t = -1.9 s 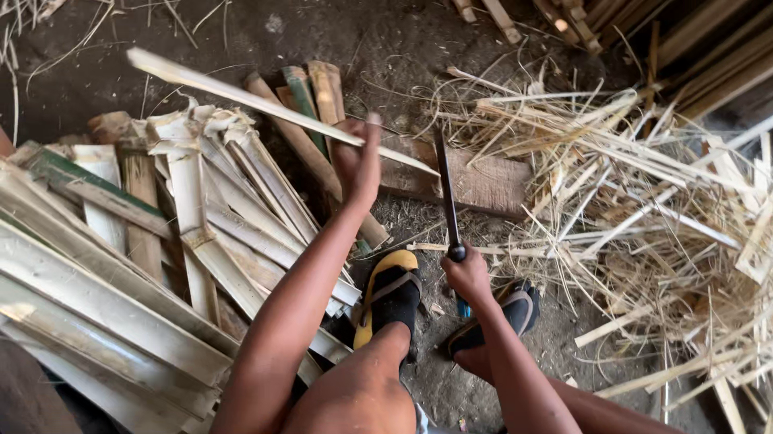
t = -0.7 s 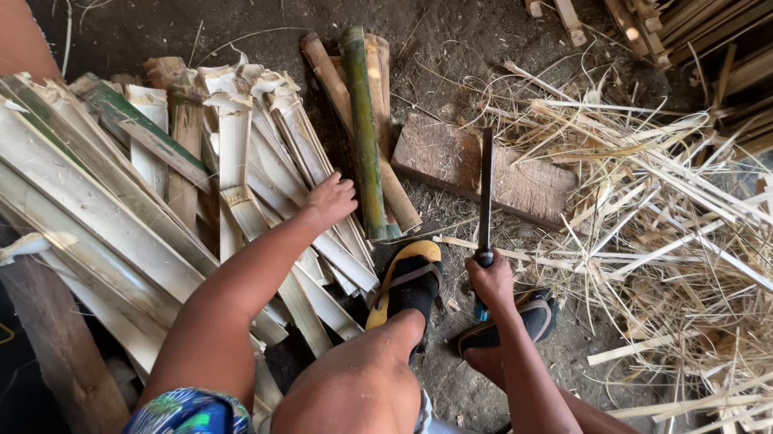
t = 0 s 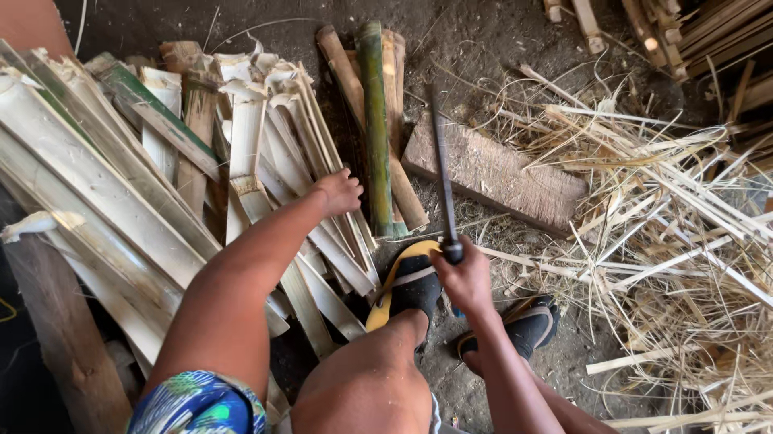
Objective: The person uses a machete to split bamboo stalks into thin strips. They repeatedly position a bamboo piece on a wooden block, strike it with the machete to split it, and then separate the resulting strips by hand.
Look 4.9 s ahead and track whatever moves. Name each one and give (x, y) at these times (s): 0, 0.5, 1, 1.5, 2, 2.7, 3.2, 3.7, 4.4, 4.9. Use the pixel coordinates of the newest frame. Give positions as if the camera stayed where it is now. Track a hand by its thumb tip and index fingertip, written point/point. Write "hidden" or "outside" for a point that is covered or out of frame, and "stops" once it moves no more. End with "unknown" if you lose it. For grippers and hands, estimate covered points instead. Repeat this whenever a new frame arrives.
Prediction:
machete: (444, 193) (419, 167) (419, 181) (485, 176) (478, 195) (586, 183) (599, 179) (611, 184) (626, 168) (662, 195)
wide green-backed bamboo slat: (332, 169) (345, 171) (323, 156) (463, 79) (522, 106) (514, 197) (524, 202) (530, 199) (539, 188) (561, 201)
left hand: (335, 201)/(338, 201) (334, 176)/(362, 171) (324, 160)/(336, 158) (482, 102)/(475, 66) (544, 98)/(533, 84) (521, 200)/(509, 174) (529, 202)/(508, 179) (529, 197)/(508, 180) (529, 190)/(514, 176) (526, 188)/(508, 171)
right hand: (434, 251)/(445, 251) (414, 233)/(425, 239) (410, 243)/(419, 246) (477, 239)/(491, 233) (470, 235)/(480, 229) (531, 343)/(547, 318) (542, 338)/(557, 315) (546, 333)/(568, 309) (557, 316)/(592, 317) (583, 351)/(611, 339)

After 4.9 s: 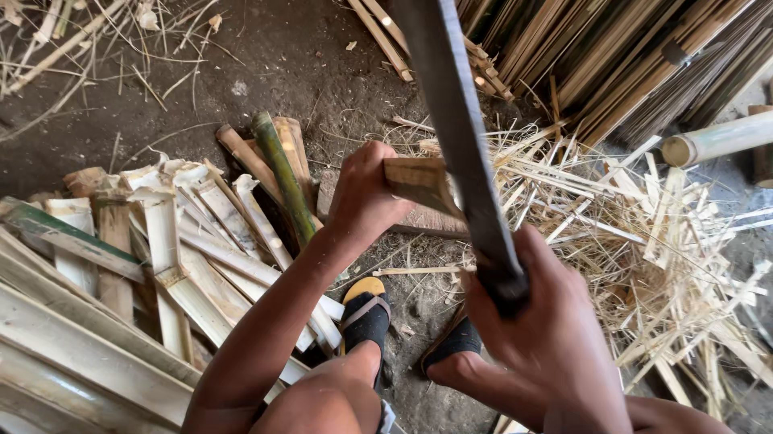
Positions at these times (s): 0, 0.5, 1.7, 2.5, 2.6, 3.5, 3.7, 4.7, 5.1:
machete: (465, 151) (399, 148) (386, 192) (387, 183) (388, 176) (393, 199) (360, 189) (374, 196) (409, 227)
wide green-backed bamboo slat: (420, 181) (391, 173) (366, 146) (373, 128) (391, 140) (335, 166) (347, 176) (332, 181) (308, 176)
left hand: (409, 185)/(388, 176) outside (350, 96)/(348, 93) (377, 81)/(378, 82) (378, 80)/(377, 80) (269, 129)/(286, 148) (294, 156)/(306, 161) (263, 149)/(285, 174) (205, 141)/(241, 164)
right hand: (463, 281)/(480, 265) (448, 246)/(459, 225) (390, 243)/(403, 234) (393, 233)/(401, 221) (393, 239)/(404, 229) (404, 273)/(416, 263) (379, 277)/(393, 258) (393, 272)/(409, 264) (415, 256)/(419, 252)

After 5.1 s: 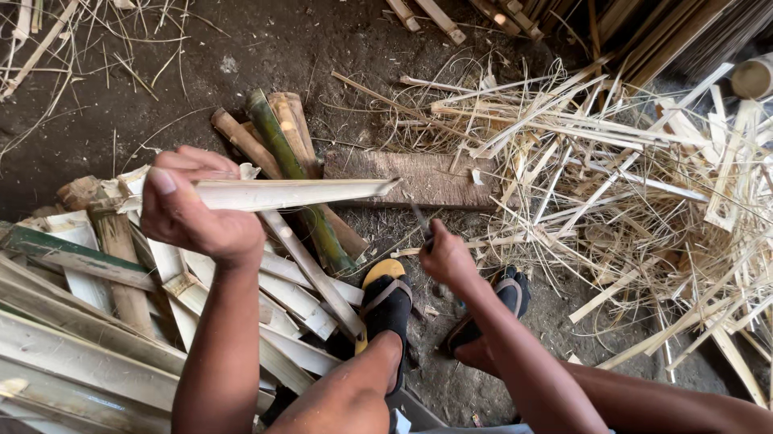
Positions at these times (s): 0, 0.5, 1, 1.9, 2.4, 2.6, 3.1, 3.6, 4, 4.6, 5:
machete: (417, 215) (389, 204) (331, 209) (342, 207) (385, 202) (400, 194) (385, 182) (401, 187) (477, 198) (444, 204) (343, 209)
wide green-backed bamboo slat: (284, 193) (302, 169) (318, 170) (310, 170) (295, 163) (302, 164) (295, 139) (327, 134) (332, 225) (328, 95) (323, 185)
left hand: (153, 175)/(206, 188) (271, 181)/(252, 132) (280, 175)/(259, 158) (280, 202)/(259, 170) (255, 179)/(236, 152) (272, 174)/(247, 147) (307, 121)/(279, 129) (295, 101)/(273, 110) (358, 173)/(393, 198) (383, 95)/(371, 85) (244, 199)/(272, 179)
right hand: (425, 246)/(429, 240) (409, 276)/(417, 261) (394, 304)/(405, 287) (394, 294)/(406, 282) (408, 251)/(417, 241) (417, 246)/(424, 234) (403, 251)/(413, 242) (416, 242)/(419, 234) (450, 235)/(459, 230) (438, 256)/(448, 249) (379, 270)/(391, 254)

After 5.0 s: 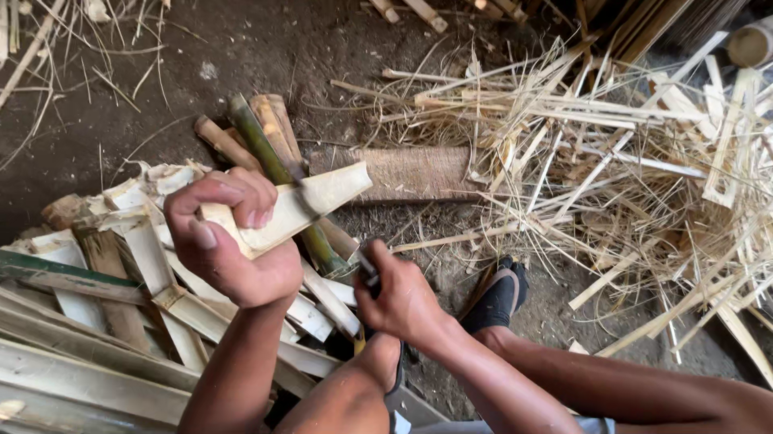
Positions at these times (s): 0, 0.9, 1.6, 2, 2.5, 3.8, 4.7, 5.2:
machete: (326, 223) (353, 221) (326, 202) (360, 222) (376, 215) (383, 190) (409, 194) (440, 195)
wide green-backed bamboo slat: (290, 209) (251, 204) (275, 199) (251, 200) (249, 171) (258, 115) (219, 122) (270, 182)
left hand: (206, 231)/(237, 207) (150, 202)/(167, 190) (130, 207)/(236, 202) (124, 185)/(232, 207) (242, 175)/(216, 151) (270, 93)/(212, 68) (270, 136)/(231, 121) (273, 191)/(269, 180)
right hand: (366, 282)/(378, 265) (380, 273)/(384, 259) (372, 281)/(383, 267) (393, 276)/(402, 260) (397, 268)/(406, 256) (395, 244)/(402, 238) (416, 247)/(424, 236) (437, 248)/(447, 242)

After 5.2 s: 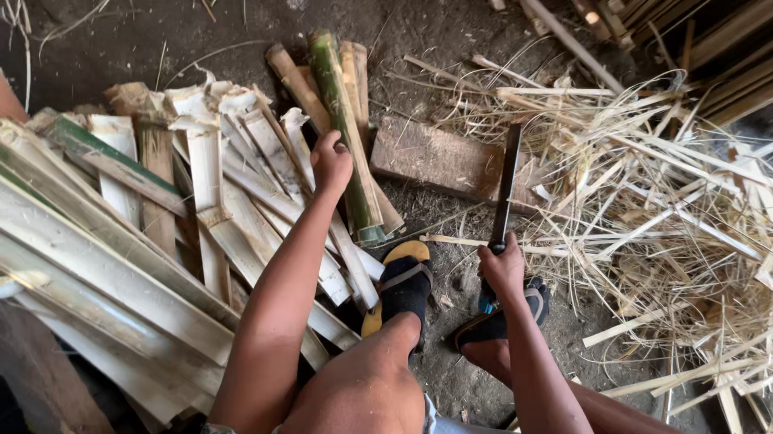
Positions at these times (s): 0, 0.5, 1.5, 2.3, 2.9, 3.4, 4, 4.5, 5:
machete: (504, 199) (405, 189) (444, 184) (455, 168) (536, 165) (535, 191) (542, 191) (538, 190) (549, 194)
narrow tan bamboo slat: (332, 217) (316, 205) (411, 92) (452, 93) (463, 207) (477, 210) (480, 207) (481, 205) (486, 203)
left hand: (339, 142)/(337, 130) (316, 221)/(315, 223) (435, 83)/(431, 74) (451, 62)/(453, 75) (469, 196)/(455, 177) (475, 196)/(464, 175) (470, 196)/(466, 175) (468, 193)/(467, 176) (470, 190)/(466, 177)
right hand: (483, 249)/(494, 246) (404, 245)/(416, 236) (450, 232)/(459, 225) (443, 222)/(455, 216) (501, 310)/(511, 300) (509, 348)/(522, 332) (514, 345)/(524, 322) (515, 344)/(524, 317) (522, 341)/(539, 292)

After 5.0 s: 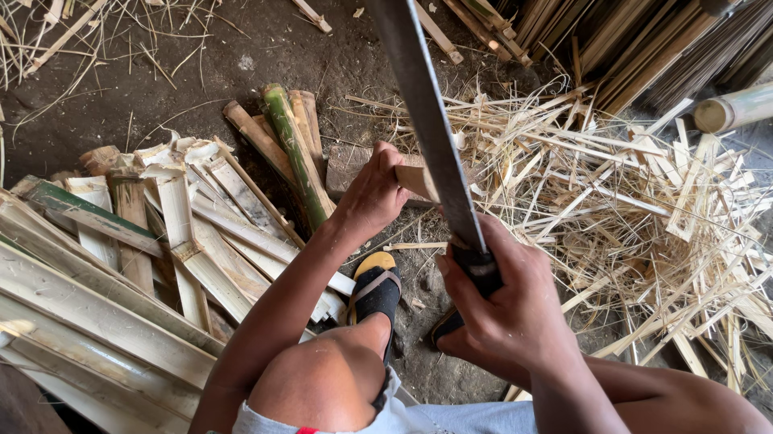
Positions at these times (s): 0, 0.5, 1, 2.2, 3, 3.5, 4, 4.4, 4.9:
machete: (437, 145) (436, 135) (453, 126) (425, 132) (396, 181) (343, 126) (364, 164) (371, 165) (376, 158)
narrow tan bamboo slat: (414, 180) (415, 167) (420, 162) (415, 111) (413, 137) (362, 135) (362, 141) (341, 130) (348, 119)
right hand: (446, 264)/(449, 222) (450, 250)/(478, 242) (452, 234)/(474, 224) (447, 209)/(459, 201) (407, 230)/(413, 224) (377, 236)/(391, 221) (379, 224)/(392, 210) (377, 222)/(383, 210) (381, 224)/(391, 216)

